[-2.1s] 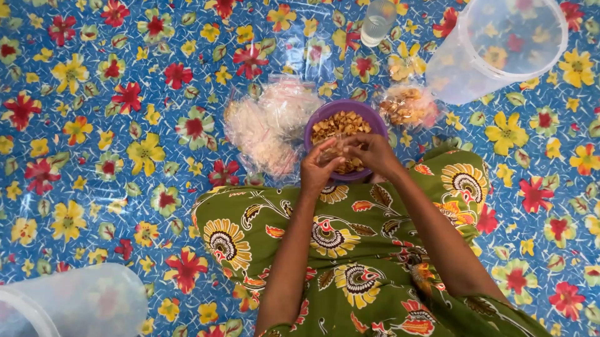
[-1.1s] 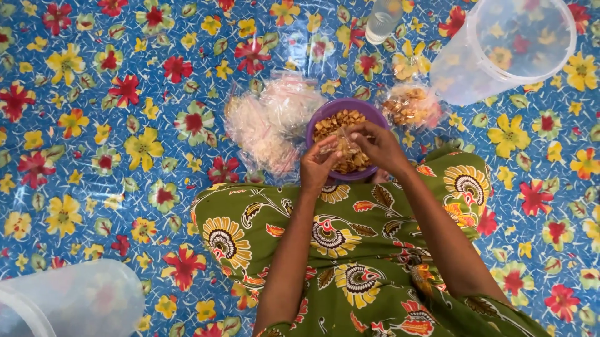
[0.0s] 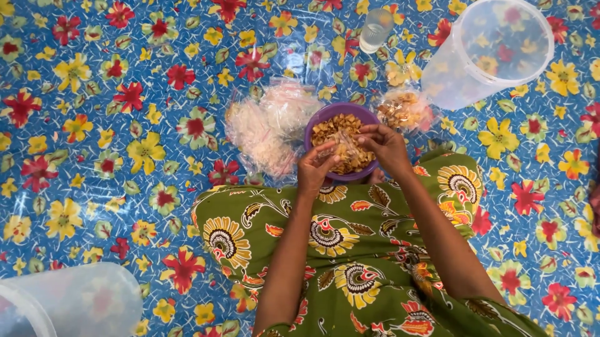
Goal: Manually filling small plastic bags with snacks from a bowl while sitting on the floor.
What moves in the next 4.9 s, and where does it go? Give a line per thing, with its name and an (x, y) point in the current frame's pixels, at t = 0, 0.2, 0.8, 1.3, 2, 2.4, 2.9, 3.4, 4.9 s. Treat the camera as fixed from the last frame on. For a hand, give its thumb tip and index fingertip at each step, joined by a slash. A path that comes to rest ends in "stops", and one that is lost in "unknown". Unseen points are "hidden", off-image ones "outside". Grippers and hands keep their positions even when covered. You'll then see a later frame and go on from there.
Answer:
right hand: (360, 141)/(363, 129) (358, 141)/(360, 129) (356, 143)/(359, 133) (353, 147)/(354, 135) (349, 160)/(351, 140) (353, 160)/(352, 140) (354, 162)/(352, 139) (353, 156)/(351, 134) (355, 152)/(345, 135)

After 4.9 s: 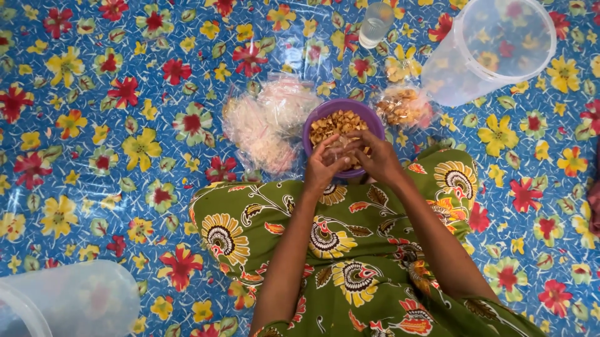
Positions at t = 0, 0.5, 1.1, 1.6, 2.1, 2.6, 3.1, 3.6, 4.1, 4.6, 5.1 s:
small clear plastic bag of snacks: (341, 149) (341, 148) (340, 144) (341, 146) (342, 157) (340, 157) (338, 157) (340, 153) (385, 131) (399, 108) (401, 75)
left hand: (351, 160)/(337, 133) (349, 158)/(338, 136) (345, 151)/(332, 132) (334, 142)/(328, 130) (345, 150)/(341, 146) (337, 148)/(339, 148) (330, 147)/(336, 151) (313, 146)/(324, 140) (311, 143)/(320, 139) (314, 140)/(322, 137) (316, 141)/(323, 138)
right hand: (356, 153)/(347, 136) (356, 151)/(352, 137) (347, 147)/(350, 133) (353, 143)/(354, 139) (347, 150)/(347, 146) (346, 151)/(349, 148) (345, 154)/(350, 155) (352, 154)/(354, 154) (405, 133)/(405, 138) (424, 114)/(423, 120) (426, 124)/(425, 120)

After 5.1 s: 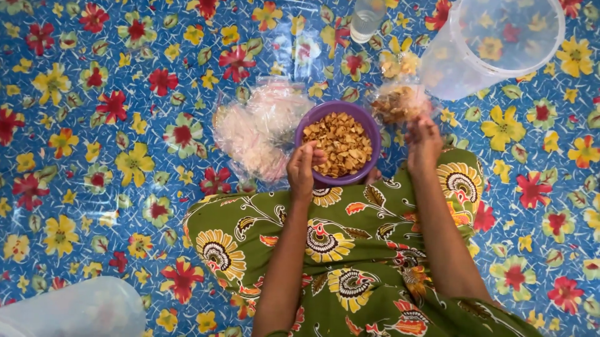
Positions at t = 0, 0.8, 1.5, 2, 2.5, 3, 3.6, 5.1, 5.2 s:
left hand: (307, 147)/(314, 142) (274, 154)/(283, 147) (249, 150)/(245, 142) (269, 155)/(256, 139) (260, 160)/(247, 150) (258, 156)/(256, 156) (254, 153)/(251, 153) (233, 152)/(236, 153) (234, 151)/(236, 153)
right hand: (425, 121)/(424, 116) (396, 134)/(396, 131) (394, 135)/(393, 132) (391, 135)/(390, 132) (390, 135)/(390, 132) (390, 135)/(389, 131) (390, 136)/(389, 133) (333, 151)/(332, 136) (314, 155)/(317, 136)

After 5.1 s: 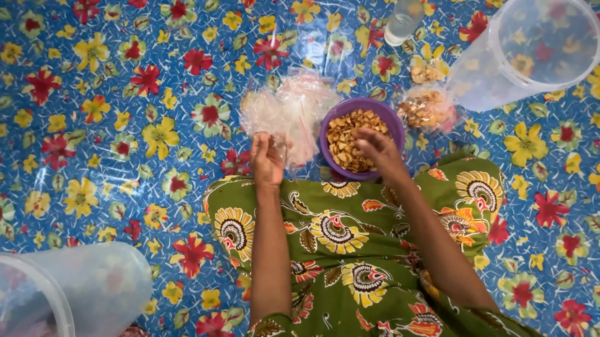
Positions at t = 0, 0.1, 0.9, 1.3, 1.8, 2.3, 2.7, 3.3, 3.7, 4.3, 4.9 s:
small clear zip bag with red strip: (296, 142) (298, 142) (311, 144) (340, 145) (343, 145) (366, 146) (375, 156) (375, 153) (369, 137) (373, 136) (376, 144)
spare empty clear zip bags: hidden hidden (291, 149) (294, 149) (288, 146) (279, 136) hidden hidden hidden hidden hidden
left hand: (262, 136)/(263, 138) (262, 136)/(264, 137) (275, 131)/(275, 134) (296, 138)/(283, 129) (277, 135)/(271, 132) (278, 137)/(268, 125) (364, 152)/(347, 124) (366, 148)/(359, 127) (348, 133)/(341, 122) (370, 152)/(367, 147) (372, 161)/(370, 158)
right hand: (360, 144)/(360, 130) (341, 146)/(345, 129) (330, 151)/(333, 151) (347, 144)/(350, 139) (352, 144)/(355, 139) (383, 142)/(383, 141) (390, 148)/(388, 147) (383, 152)/(381, 149) (388, 143)/(385, 138) (380, 154)/(383, 150) (372, 167)/(374, 163)

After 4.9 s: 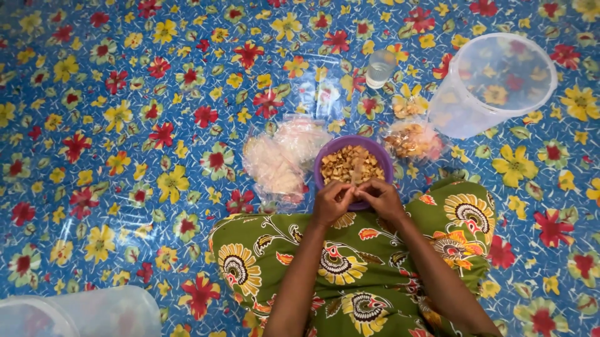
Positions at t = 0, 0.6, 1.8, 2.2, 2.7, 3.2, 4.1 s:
small clear zip bag with red strip: (356, 173) (353, 177) (353, 174) (348, 170) (349, 177) (346, 174) (325, 156)
left hand: (354, 189)/(352, 186) (349, 187)/(347, 188) (341, 176)/(327, 153) (328, 168)/(315, 151) (350, 188)/(343, 168) (343, 184)/(338, 168) (323, 161)/(321, 160)
right hand: (355, 195)/(357, 191) (363, 184)/(367, 179) (373, 182)/(368, 175) (374, 177)/(368, 169) (373, 183)/(362, 175) (356, 185)/(350, 188) (370, 173)/(364, 162)

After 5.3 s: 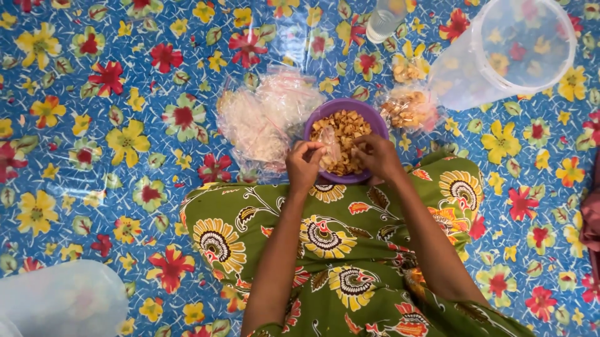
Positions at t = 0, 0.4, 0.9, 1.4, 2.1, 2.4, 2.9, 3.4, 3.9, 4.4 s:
small clear zip bag with red strip: (329, 146) (338, 153) (340, 161) (340, 159) (338, 152) (339, 150) (339, 150) (343, 155) (344, 156) (341, 165)
left hand: (326, 151)/(322, 147) (330, 157)/(328, 154) (332, 163)/(330, 160) (333, 163)/(333, 161) (342, 164)/(334, 139) (343, 161)/(334, 137) (342, 159)/(332, 135) (333, 156)/(319, 132) (325, 153)/(314, 136) (332, 161)/(329, 145)
right hand: (357, 157)/(354, 144) (357, 152)/(357, 139) (354, 167)/(352, 155) (353, 164)/(350, 151) (350, 160)/(350, 148) (349, 154)/(349, 142) (347, 158)/(350, 143) (357, 157)/(359, 141) (365, 154)/(367, 136) (359, 167)/(351, 152)

